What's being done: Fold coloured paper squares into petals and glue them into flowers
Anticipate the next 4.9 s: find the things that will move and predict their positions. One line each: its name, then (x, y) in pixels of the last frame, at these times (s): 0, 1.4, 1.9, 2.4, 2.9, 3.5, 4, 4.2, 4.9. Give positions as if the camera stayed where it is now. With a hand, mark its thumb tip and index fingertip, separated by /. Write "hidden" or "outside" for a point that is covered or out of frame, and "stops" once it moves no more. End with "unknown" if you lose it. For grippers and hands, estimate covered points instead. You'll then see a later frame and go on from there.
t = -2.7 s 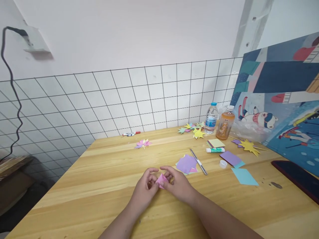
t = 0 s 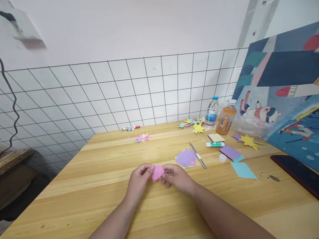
pink folded paper: (158, 173) (158, 168) (159, 171) (164, 177) (164, 178) (163, 178) (166, 178) (162, 175) (158, 167)
left hand: (155, 166)/(155, 170) (156, 167)/(155, 170) (159, 171)/(159, 170) (165, 174)/(163, 176) (162, 173)/(161, 176) (160, 171)/(160, 177) (161, 174)/(161, 178) (159, 172)/(159, 177) (157, 169)/(157, 174)
right hand: (160, 174)/(159, 175) (163, 172)/(163, 176) (164, 173)/(165, 178) (165, 172)/(162, 172) (163, 172)/(163, 173) (161, 174)/(163, 175) (162, 172)/(165, 175) (161, 171)/(164, 174) (165, 169)/(165, 163)

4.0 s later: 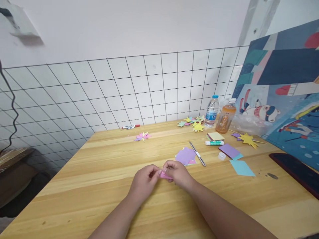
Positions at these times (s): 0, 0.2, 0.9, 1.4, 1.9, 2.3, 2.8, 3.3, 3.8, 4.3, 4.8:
pink folded paper: (165, 175) (161, 172) (157, 164) (157, 163) (160, 164) (159, 162) (159, 164) (163, 166) (164, 169) (162, 173) (157, 170)
left hand: (160, 171)/(161, 175) (158, 169)/(158, 174) (156, 166)/(156, 172) (156, 167)/(156, 170) (160, 169)/(162, 174) (159, 168)/(160, 173) (159, 169)/(159, 175) (159, 171)/(161, 173) (161, 172)/(165, 174) (158, 173)/(161, 173) (159, 172)/(159, 173)
right hand: (161, 169)/(165, 173) (161, 169)/(163, 171) (164, 167)/(164, 160) (160, 170)/(158, 170) (162, 166)/(162, 167) (160, 166)/(162, 158) (160, 168)/(164, 172) (160, 170)/(161, 172) (163, 166)/(162, 172) (166, 173)/(161, 172) (164, 172)/(159, 165)

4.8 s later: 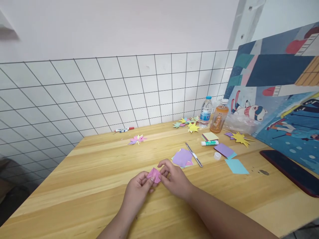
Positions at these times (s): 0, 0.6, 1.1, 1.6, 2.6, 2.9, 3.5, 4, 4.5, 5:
left hand: (156, 176)/(156, 178) (153, 174)/(155, 171) (154, 174)/(155, 171) (159, 179)/(158, 170) (158, 176)/(157, 172) (158, 176)/(157, 173) (158, 177)/(157, 174) (159, 177)/(158, 173) (157, 176)/(156, 171) (158, 176)/(155, 170)
right hand: (162, 177)/(156, 169) (162, 172)/(155, 173) (162, 175)/(156, 174) (160, 174)/(157, 176) (157, 175)/(155, 174) (157, 175)/(154, 172) (158, 175)/(158, 175) (158, 176)/(156, 176) (157, 175)/(157, 173) (158, 173)/(155, 175)

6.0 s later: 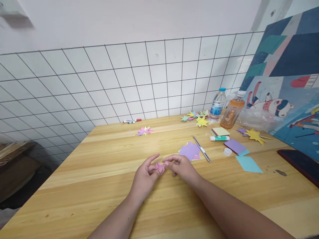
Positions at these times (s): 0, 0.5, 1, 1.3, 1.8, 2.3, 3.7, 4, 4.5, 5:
pink folded paper: (160, 167) (160, 165) (160, 167) (162, 163) (161, 164) (167, 171) (162, 169) stops
left hand: (165, 167)/(159, 155) (167, 170)/(161, 155) (166, 169)/(160, 155) (162, 166)/(155, 151) (163, 167)/(162, 169) (165, 172)/(167, 173) (162, 164)/(162, 167) stops
right hand: (164, 164)/(162, 163) (164, 165)/(164, 167) (163, 167)/(165, 169) (163, 166)/(166, 168) (163, 167)/(163, 157) (166, 162)/(166, 166) (169, 164)/(163, 164) (174, 165)/(161, 165) (168, 167)/(163, 167) (167, 167)/(164, 159)

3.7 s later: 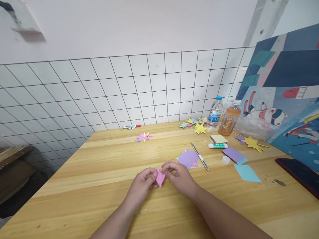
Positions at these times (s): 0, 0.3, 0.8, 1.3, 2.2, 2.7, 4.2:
left hand: (160, 172)/(161, 175) (159, 171)/(161, 172) (161, 174)/(161, 173) (163, 175)/(162, 174) (165, 180)/(163, 176) stops
right hand: (167, 172)/(161, 172) (173, 173)/(159, 173) (166, 175)/(161, 175) (165, 175)/(162, 167) (166, 175)/(162, 174) (165, 177)/(161, 175) (162, 174)/(162, 178)

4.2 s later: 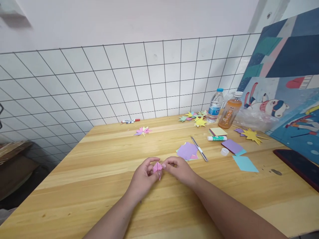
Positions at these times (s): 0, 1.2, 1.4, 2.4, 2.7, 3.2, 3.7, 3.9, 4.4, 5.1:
pink folded paper: (158, 169) (160, 172) (160, 171) (161, 175) (160, 170) (160, 170) (149, 161) (145, 156) (142, 167) (148, 164)
purple paper square: (187, 150) (187, 150) (187, 150) (187, 150) (187, 150) (187, 150) (184, 151) (186, 149) (176, 150) (191, 138)
left hand: (163, 172)/(161, 161) (159, 166)/(159, 174) (160, 166)/(161, 172) (160, 167)/(160, 171) (158, 164)/(158, 168) (159, 165)/(159, 169) (147, 157)/(144, 159) (145, 155)/(142, 156) (141, 163)/(138, 168) (147, 165)/(148, 164)
right hand: (162, 166)/(161, 170) (161, 168)/(161, 172) (160, 169)/(162, 173) (160, 169)/(163, 173) (161, 167)/(164, 169) (165, 165)/(164, 166) (183, 156)/(184, 155) (186, 153)/(185, 157) (183, 145)/(181, 148) (198, 139)/(192, 139)

